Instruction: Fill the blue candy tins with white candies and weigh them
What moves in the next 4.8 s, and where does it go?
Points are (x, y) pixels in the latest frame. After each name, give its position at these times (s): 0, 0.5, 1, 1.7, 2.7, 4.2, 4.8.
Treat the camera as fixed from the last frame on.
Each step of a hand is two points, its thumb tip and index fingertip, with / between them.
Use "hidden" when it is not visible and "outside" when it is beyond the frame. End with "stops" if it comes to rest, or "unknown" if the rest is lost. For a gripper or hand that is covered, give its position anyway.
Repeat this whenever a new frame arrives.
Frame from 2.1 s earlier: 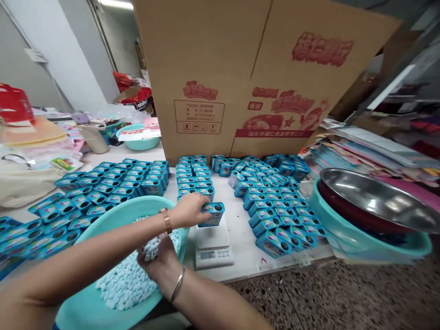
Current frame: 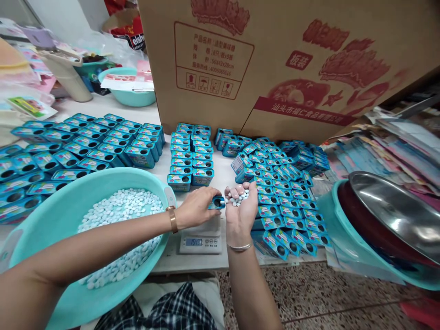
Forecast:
handful of white candies: (238, 197) (251, 198) (243, 197) (264, 208) hidden (272, 242) (254, 218)
blue candy tin: (214, 203) (211, 205) (212, 205) (229, 175) (222, 152) stops
blue candy tin: hidden hidden hidden hidden hidden (156, 197) (140, 217)
left hand: (219, 212)/(222, 197) (215, 217)/(216, 187) (213, 216)/(215, 189) (227, 179)/(230, 171) (239, 142)/(239, 136) (161, 213)/(155, 199) (142, 227)/(145, 209)
right hand: (255, 180)/(247, 188) (264, 183)/(260, 189) (255, 181)/(251, 189) (275, 191)/(274, 198) unknown

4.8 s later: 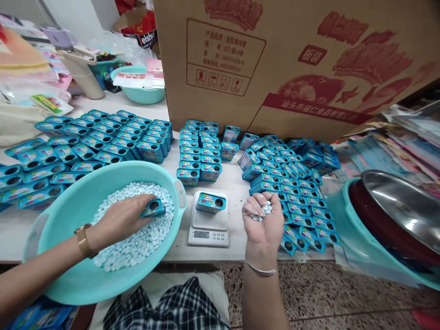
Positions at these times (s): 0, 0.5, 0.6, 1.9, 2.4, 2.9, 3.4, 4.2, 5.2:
handful of white candies: (263, 211) (268, 211) (288, 222) hidden (306, 274) (295, 269) (286, 235) (256, 201) (245, 214)
blue candy tin: (211, 203) (218, 203) (228, 187) (229, 156) stops
blue candy tin: (231, 134) (231, 134) (231, 134) (242, 118) (210, 211) (210, 211) (215, 205) (215, 205) (236, 203)
left hand: (153, 217)/(156, 200) (216, 210)/(221, 198) (230, 192)/(232, 184) (247, 117)/(243, 105) (224, 205)/(221, 197) (202, 205)/(224, 196) (217, 208)/(213, 160) (205, 213)/(212, 186) (227, 201)/(235, 199)
right hand: (274, 192)/(270, 199) (280, 192)/(278, 200) (299, 203)/(298, 210) unknown

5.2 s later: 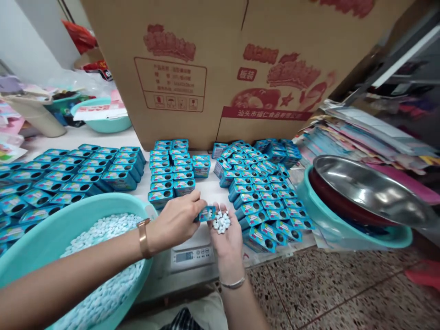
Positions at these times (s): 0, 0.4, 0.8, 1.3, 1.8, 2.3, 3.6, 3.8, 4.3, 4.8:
handful of white candies: (221, 222) (219, 222) (219, 220) (233, 221) (237, 225) (234, 222) (237, 219) (241, 223) stops
blue candy tin: (206, 214) (202, 214) (206, 212) (195, 215) (188, 220) (188, 220) (199, 208) (190, 221) stops
left hand: (195, 215)/(204, 211) (193, 214)/(202, 209) (194, 216)/(204, 209) (195, 220)/(192, 207) (173, 223)/(165, 186) (173, 227)/(174, 196) (196, 215)/(196, 204) (187, 232)/(187, 209) (166, 216)/(156, 174) (189, 230)/(192, 197)
right hand: (226, 209)/(225, 204) (223, 209)/(222, 204) (223, 207)/(222, 204) (236, 208)/(235, 206) (241, 211)/(240, 208) (239, 209)/(237, 205) (243, 207)/(241, 205) (246, 211)/(245, 207) stops

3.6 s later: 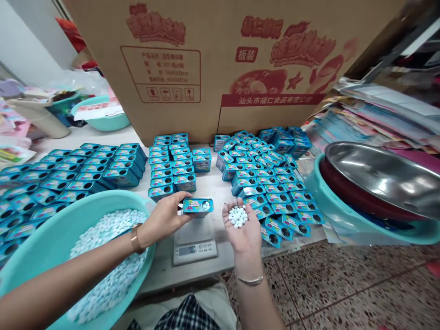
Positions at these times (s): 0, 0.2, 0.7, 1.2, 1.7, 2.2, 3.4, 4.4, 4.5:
handful of white candies: (238, 216) (242, 221) (243, 223) (242, 221) (253, 221) (253, 221) hidden (250, 239) (251, 237)
blue candy tin: (197, 206) (189, 219) (183, 220) (183, 220) (213, 178) (206, 166) hidden (199, 149) (199, 149)
blue candy tin: (221, 142) (221, 142) (221, 142) (221, 142) (221, 142) (221, 142) (212, 130) (188, 218) (188, 218)
left hand: (195, 213)/(194, 202) (186, 230)/(186, 207) (157, 217)/(145, 173) (186, 229)/(188, 195) (213, 185)/(216, 176) (208, 166)/(209, 148) (212, 134)/(208, 127) (139, 219)/(133, 189) (136, 220)/(133, 191)
right hand: (244, 204)/(241, 202) (248, 208)/(246, 204) (246, 208)/(246, 207) (245, 206)/(245, 206) (256, 207)/(257, 207) (256, 206)/(257, 207) unknown

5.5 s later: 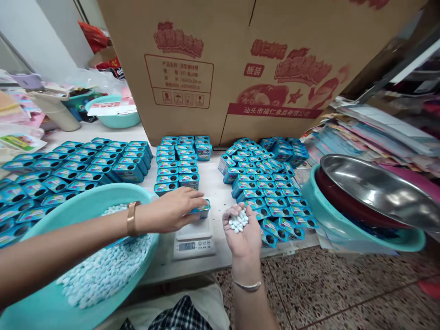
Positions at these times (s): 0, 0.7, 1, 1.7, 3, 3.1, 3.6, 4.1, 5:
handful of white candies: (239, 221) (231, 225) (243, 224) (257, 225) (258, 238) (258, 239) (244, 233) (235, 213) (236, 213)
blue candy tin: (199, 209) (197, 211) (198, 209) (208, 158) (204, 157) stops
blue candy tin: (226, 165) (226, 165) (226, 165) (226, 165) (225, 163) (222, 164) (195, 213) (190, 213) (194, 209)
left hand: (200, 216)/(212, 210) (195, 208)/(195, 207) (190, 199)/(191, 193) (211, 160)/(215, 157) (224, 165)/(230, 162) (222, 165)/(225, 160) (198, 220)/(197, 205) (150, 217)/(137, 183) (173, 222)/(204, 213)
right hand: (245, 205)/(244, 208) (233, 208)/(236, 210) (248, 208)/(251, 210) (258, 212)/(262, 214) unknown

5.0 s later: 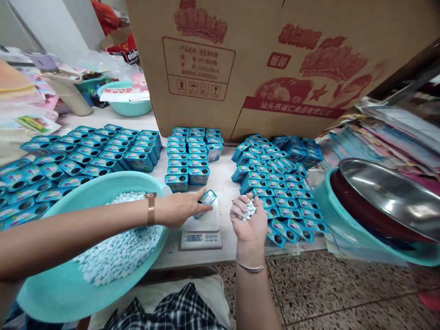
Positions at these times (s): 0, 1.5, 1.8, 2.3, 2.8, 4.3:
handful of white candies: (248, 210) (233, 211) (234, 212) (246, 218) (248, 212) (236, 196)
blue candy tin: (205, 203) (231, 200) (229, 201) (211, 206) (203, 207) (202, 205)
left hand: (184, 213)/(214, 207) (220, 202)/(226, 203) (218, 201)/(223, 203) (206, 210)/(209, 198) (172, 206)/(170, 179) (199, 206)/(205, 194)
right hand: (253, 195)/(253, 198) (239, 200)/(240, 200) (240, 201)/(241, 201) (250, 205)/(251, 206) (254, 200)/(253, 200) (243, 183)/(240, 186)

